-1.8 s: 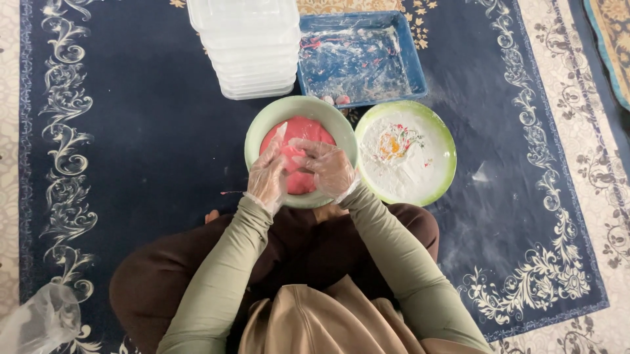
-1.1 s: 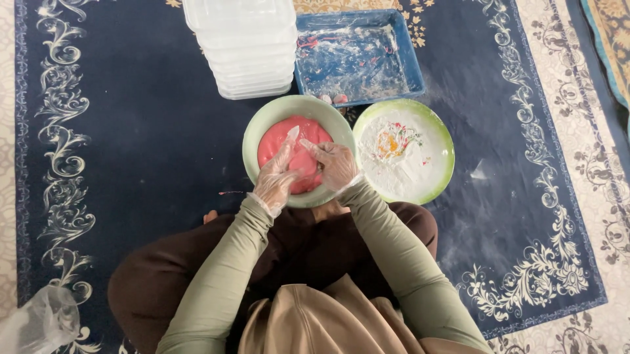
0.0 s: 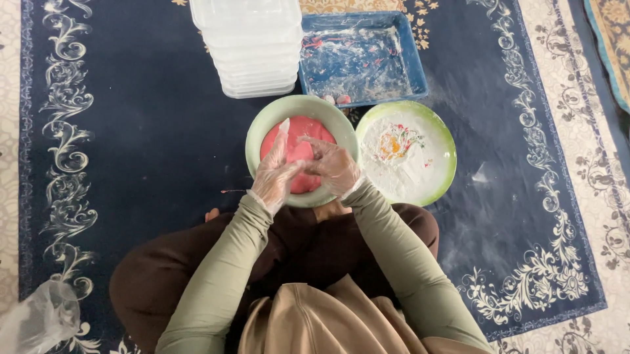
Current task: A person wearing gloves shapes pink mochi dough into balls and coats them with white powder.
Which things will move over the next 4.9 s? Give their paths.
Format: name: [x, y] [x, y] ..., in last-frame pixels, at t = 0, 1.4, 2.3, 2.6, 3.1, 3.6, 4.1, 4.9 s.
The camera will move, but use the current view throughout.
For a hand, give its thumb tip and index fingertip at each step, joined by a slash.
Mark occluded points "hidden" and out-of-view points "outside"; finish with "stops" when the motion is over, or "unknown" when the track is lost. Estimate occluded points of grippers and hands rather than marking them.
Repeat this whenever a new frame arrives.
small pink mochi dough ball: [301, 153] [305, 149] [314, 157] [297, 158] [297, 154] [296, 154] [298, 151] [294, 157]
left hand: [300, 160]/[282, 123] [308, 161]/[299, 125] [274, 139]/[298, 151] [295, 151]/[288, 141] [292, 154]/[278, 123] [305, 162]/[298, 141] [289, 156]/[295, 142] [291, 154]/[292, 142]
right hand: [299, 167]/[301, 139] [302, 169]/[295, 158] [315, 147]/[318, 148] [307, 164]/[303, 158] [311, 164]/[304, 154] [316, 136]/[301, 141] [319, 141]/[300, 136] [300, 154]/[295, 148]

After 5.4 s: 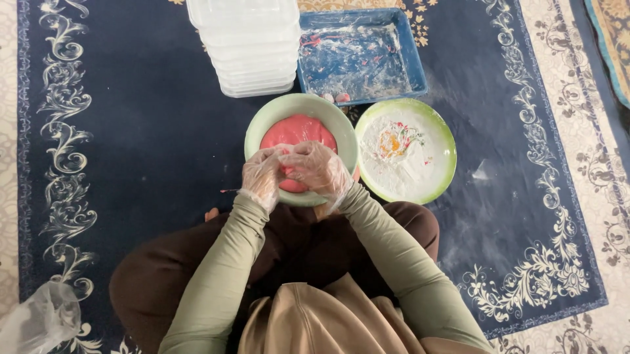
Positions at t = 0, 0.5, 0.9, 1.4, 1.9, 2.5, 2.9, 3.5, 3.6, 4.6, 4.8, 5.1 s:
small pink mochi dough ball: [286, 157] [297, 157] [292, 155] [293, 157] [295, 162] [292, 158] [303, 151] hidden hidden hidden [297, 175] [304, 173]
left hand: [285, 149]/[282, 150] [292, 163]/[293, 151] [290, 156]/[288, 151] [294, 157]/[292, 147] [289, 157]/[294, 154] [287, 160]/[287, 161] [271, 144]/[284, 143] [288, 142]/[302, 127] [265, 146]/[282, 129] [301, 157]/[306, 127] [283, 156]/[290, 128] [293, 160]/[306, 139]
right hand: [285, 174]/[277, 161] [297, 152]/[299, 149] [292, 157]/[290, 149] [297, 158]/[293, 151] [309, 155]/[300, 149] [289, 168]/[287, 152] [286, 162]/[294, 145] [280, 172]/[289, 128] [272, 185]/[280, 137] [322, 148]/[319, 113] [320, 155]/[318, 114] [331, 141]/[319, 111]

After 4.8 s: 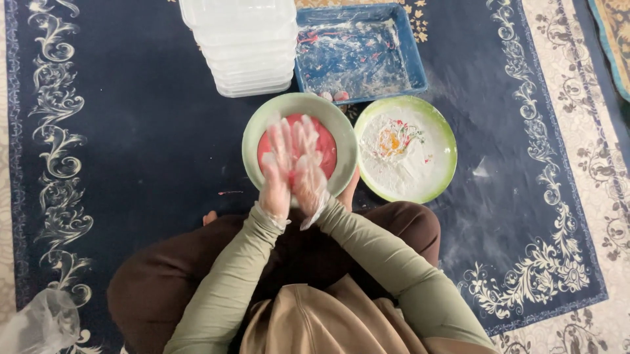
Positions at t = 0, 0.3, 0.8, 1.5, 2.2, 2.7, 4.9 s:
small pink mochi dough ball: [292, 177] [300, 175] [278, 179] [280, 179] [282, 179] hidden hidden
left hand: [277, 157]/[284, 128] [288, 162]/[301, 140] [251, 146]/[275, 126] [276, 153]/[288, 126] [253, 149]/[278, 123] [257, 156]/[263, 128] [243, 146]/[267, 126]
right hand: [315, 156]/[313, 115] [327, 142]/[313, 111] [326, 160]/[306, 123] [292, 166]/[292, 129] [347, 147]/[306, 129] [314, 157]/[292, 127] [285, 167]/[286, 140]

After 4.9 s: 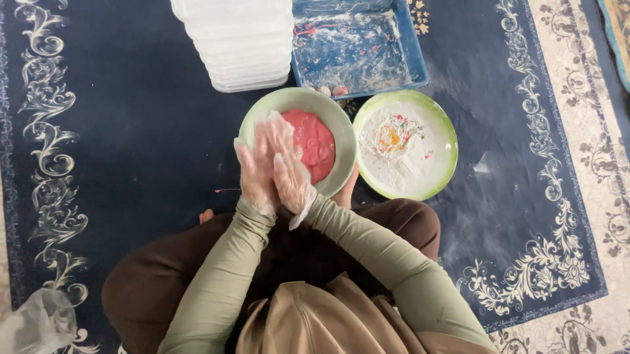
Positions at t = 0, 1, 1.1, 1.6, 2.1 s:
left hand: [240, 142]/[265, 121] [257, 147]/[275, 117] [279, 151]/[291, 119] [284, 157]/[281, 129] [262, 151]/[267, 125]
right hand: [283, 163]/[284, 136] [275, 200]/[278, 149] [278, 196]/[280, 147] [341, 151]/[308, 125] [308, 164]/[289, 127]

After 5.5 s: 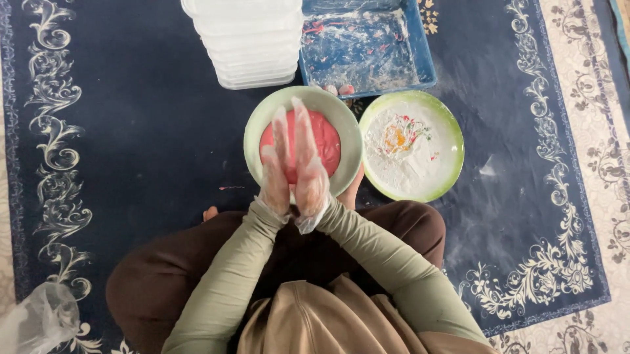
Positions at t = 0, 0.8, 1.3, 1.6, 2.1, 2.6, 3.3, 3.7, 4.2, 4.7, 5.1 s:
small pink mochi dough ball: [292, 175] [300, 173] [309, 154] [314, 144] [322, 129] [342, 109] [363, 87] [363, 87] [359, 89] [356, 90] [354, 91]
left hand: [269, 153]/[279, 125] [281, 153]/[302, 132] [301, 162]/[296, 130] [290, 155]/[284, 115] [261, 137]/[251, 105] [259, 131]/[248, 101] [264, 134]/[258, 106] [268, 136]/[266, 109] [271, 130]/[267, 108] [268, 129]/[269, 112] [264, 127]/[265, 108]
right hand: [347, 148]/[310, 117] [305, 156]/[301, 115] [297, 155]/[289, 122] [291, 163]/[284, 148] [310, 130]/[312, 117] [357, 88]/[358, 80] [384, 82]/[384, 70] [394, 137]/[395, 127] [351, 88]/[350, 78] [359, 92]/[365, 93] [348, 89]/[363, 94]

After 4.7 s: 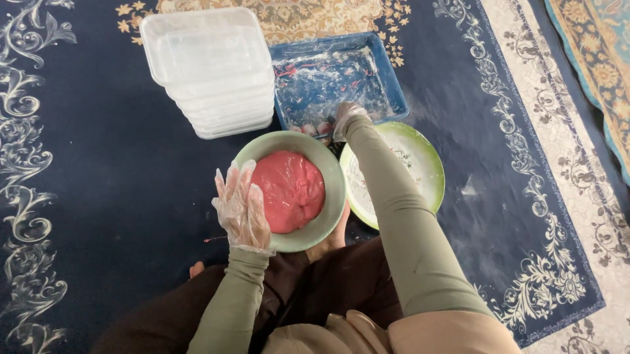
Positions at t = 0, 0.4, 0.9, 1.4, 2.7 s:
small pink mochi dough ball: [335, 121] [332, 121] [343, 122] [367, 93] [359, 171]
right hand: [337, 121]/[343, 120] [326, 120]/[342, 123] [337, 126]/[339, 120] [371, 83]/[372, 82] [351, 172]/[357, 159]

